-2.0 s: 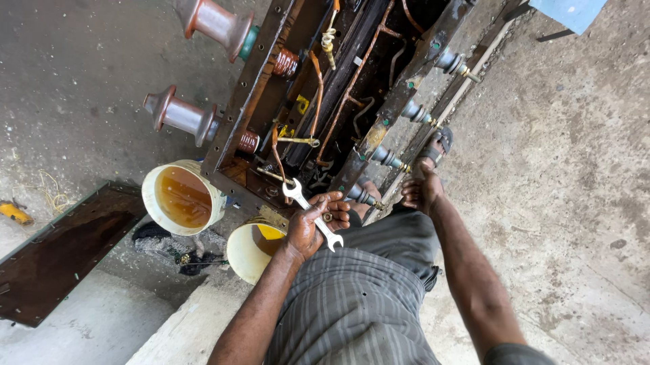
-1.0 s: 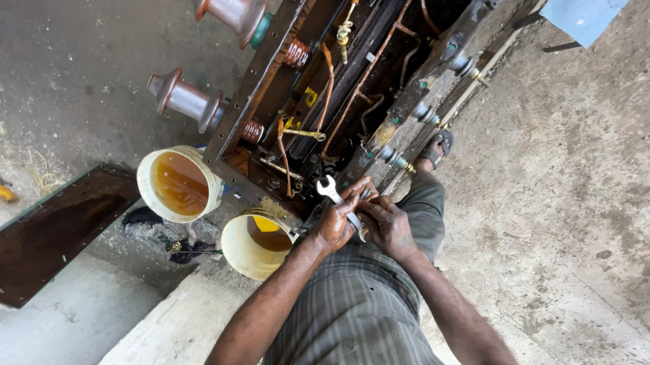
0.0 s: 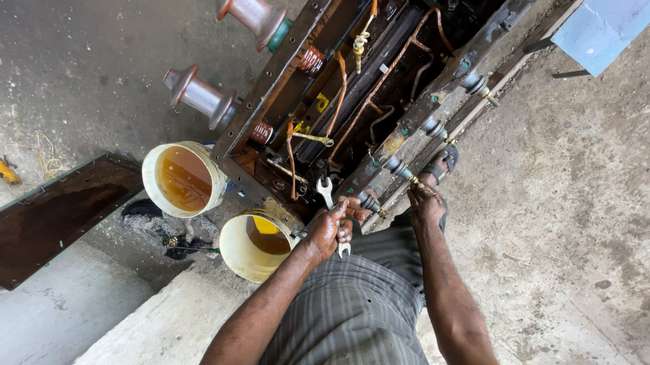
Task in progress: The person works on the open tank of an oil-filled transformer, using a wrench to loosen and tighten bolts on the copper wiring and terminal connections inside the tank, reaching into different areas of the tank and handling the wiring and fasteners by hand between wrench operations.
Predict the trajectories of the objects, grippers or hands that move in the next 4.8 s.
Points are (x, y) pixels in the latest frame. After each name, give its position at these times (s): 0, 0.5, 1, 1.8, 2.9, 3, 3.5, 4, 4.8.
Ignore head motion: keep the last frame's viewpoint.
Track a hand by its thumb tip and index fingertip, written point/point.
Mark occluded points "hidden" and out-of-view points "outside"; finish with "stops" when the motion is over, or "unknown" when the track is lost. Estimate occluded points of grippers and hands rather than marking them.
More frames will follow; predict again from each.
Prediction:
silver open-ended wrench: (334, 216) (325, 218) (323, 218) (326, 216) (324, 215) (323, 215) (322, 214) (328, 213) (417, 168)
left hand: (341, 197)/(356, 204) (331, 199)/(347, 204) (330, 198)/(346, 205) (331, 197)/(348, 203) (330, 197)/(347, 203) (329, 197)/(346, 203) (328, 194)/(345, 200) (334, 194)/(351, 200) (421, 149)/(435, 144)
right hand: (419, 180)/(423, 177) (422, 180)/(424, 178) (423, 177)/(424, 177) (424, 172)/(424, 174) (425, 175)/(424, 175) (425, 175)/(424, 176) (436, 177)/(418, 186) (441, 173)/(413, 187) (436, 185)/(425, 157)

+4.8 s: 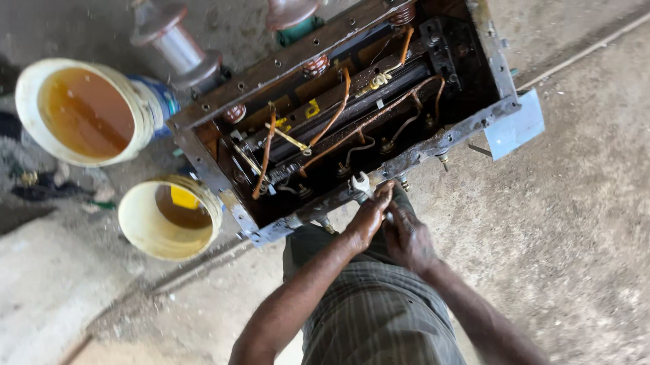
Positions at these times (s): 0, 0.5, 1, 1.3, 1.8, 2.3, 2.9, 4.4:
silver open-ended wrench: (374, 201) (412, 137) (420, 132) (418, 135) (409, 139) (403, 145) (409, 140) (420, 136)
left hand: (385, 189)/(393, 184) (369, 148)/(376, 129) (381, 149)/(388, 126) (382, 150)/(389, 133) (377, 155)/(383, 140) (381, 151)/(388, 141) (382, 146)/(382, 148) (380, 151)/(378, 155)
right hand: (389, 224)/(388, 198) (434, 140)/(419, 131) (440, 134)/(427, 124) (429, 132)/(428, 126) (424, 143)/(404, 139) (414, 153)/(411, 149) (424, 148)/(408, 143) (430, 132)/(424, 133)

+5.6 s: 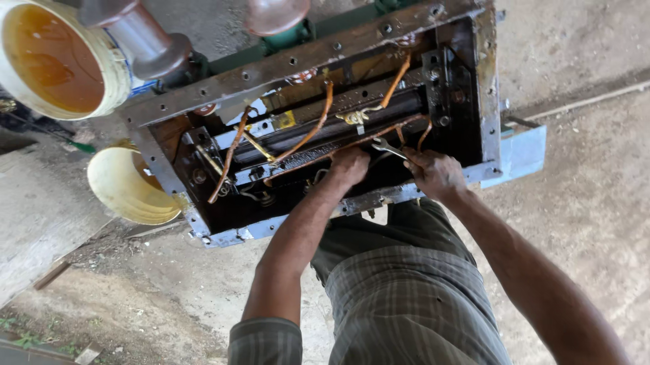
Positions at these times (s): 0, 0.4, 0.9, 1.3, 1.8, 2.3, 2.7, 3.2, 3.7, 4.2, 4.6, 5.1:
right hand: (408, 162)/(404, 150) (410, 161)/(407, 150) (414, 160)/(412, 151) (413, 161)/(410, 149) (413, 163)/(409, 154) (413, 163)/(409, 153) (412, 161)/(410, 154) (415, 160)/(412, 154) (416, 161)/(412, 156) (417, 162)/(414, 151) (418, 162)/(417, 151) (420, 170)/(410, 157)

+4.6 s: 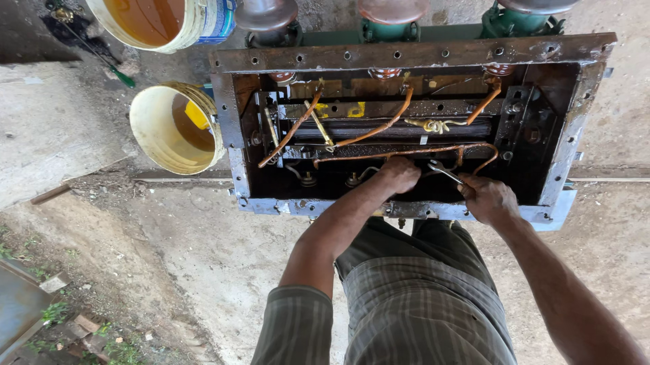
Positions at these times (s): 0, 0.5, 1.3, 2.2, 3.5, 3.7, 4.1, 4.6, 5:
silver open-ended wrench: (455, 177) (453, 186) (436, 181) (445, 183) (456, 170) (463, 177) (474, 182) (483, 192) (479, 198)
left hand: (405, 181)/(402, 182) (408, 176)/(413, 173) (410, 180)/(421, 171) (415, 180)/(411, 184) (414, 174)/(409, 175) (417, 173)/(412, 173) (406, 171)/(401, 175) (402, 169)/(396, 171) (398, 168)/(396, 169)
right hand: (460, 189)/(461, 179) (463, 198)/(455, 183) (446, 198)/(450, 196) (460, 188)/(445, 182) (481, 181)/(462, 175) (483, 187)/(468, 175) (484, 199)/(484, 184) (486, 210)/(490, 194) (484, 217)/(486, 203)

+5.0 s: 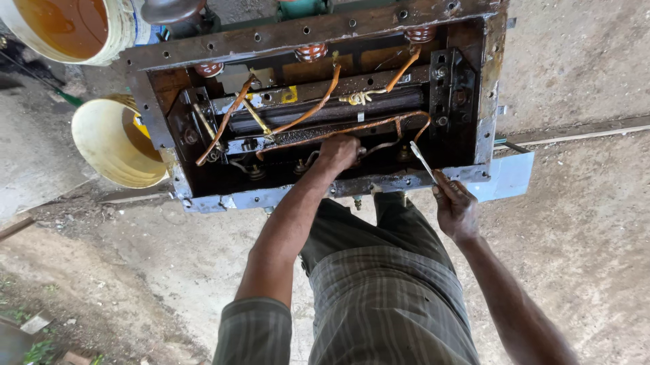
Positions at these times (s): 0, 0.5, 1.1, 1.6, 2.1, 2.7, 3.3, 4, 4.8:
silver open-ended wrench: (428, 168) (444, 169) (440, 175) (436, 178) (409, 122) (407, 111) (438, 145) (420, 122) (402, 100)
left hand: (351, 151)/(349, 152) (354, 152)/(352, 153) (349, 151)/(345, 153) (354, 156)/(349, 156) (363, 164)/(359, 170) (380, 171)/(377, 171) (365, 166)/(364, 166) (353, 167)/(355, 164) (365, 171)/(360, 169)
right hand: (435, 187)/(435, 172) (453, 189)/(453, 174) (449, 194)/(448, 182) (432, 193)/(435, 184) (397, 120)/(394, 112) (394, 106)/(406, 104) (428, 131)/(429, 128) (482, 121)/(480, 111) (419, 91)/(407, 94)

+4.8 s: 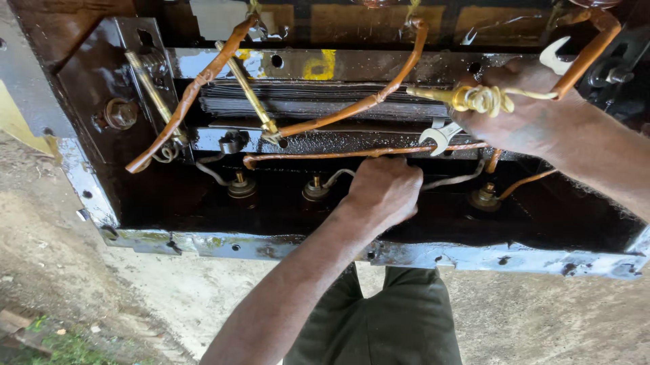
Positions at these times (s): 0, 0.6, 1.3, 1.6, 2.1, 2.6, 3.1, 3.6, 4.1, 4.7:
silver open-ended wrench: (493, 99) (497, 110) (503, 127) (439, 131) (357, 135) (536, 1) outside (623, 250) (502, 287) (505, 288)
copper lead with coiled end and brass stud: (503, 97) (503, 97) (552, 81) outside outside stops
bent copper lead with brass stud: (361, 105) (361, 105) (361, 105) (361, 105) (358, 99) (453, 27) outside stops
left hand: (404, 194)/(397, 190) (410, 185)/(406, 186) (405, 181)/(394, 183) (414, 179)/(403, 181) (420, 173)/(409, 176) (426, 172)/(413, 178) (417, 175)/(415, 167) (419, 183)/(411, 187) (371, 191)/(365, 188) (377, 180)/(378, 168)
right hand: (529, 91)/(504, 91) (558, 221)/(554, 207) (483, 101)/(475, 87) outside (351, 132)/(322, 105) (496, 12)/(479, 18) outside (597, 228)/(592, 213) (475, 287)/(473, 270) (486, 291)/(486, 274)

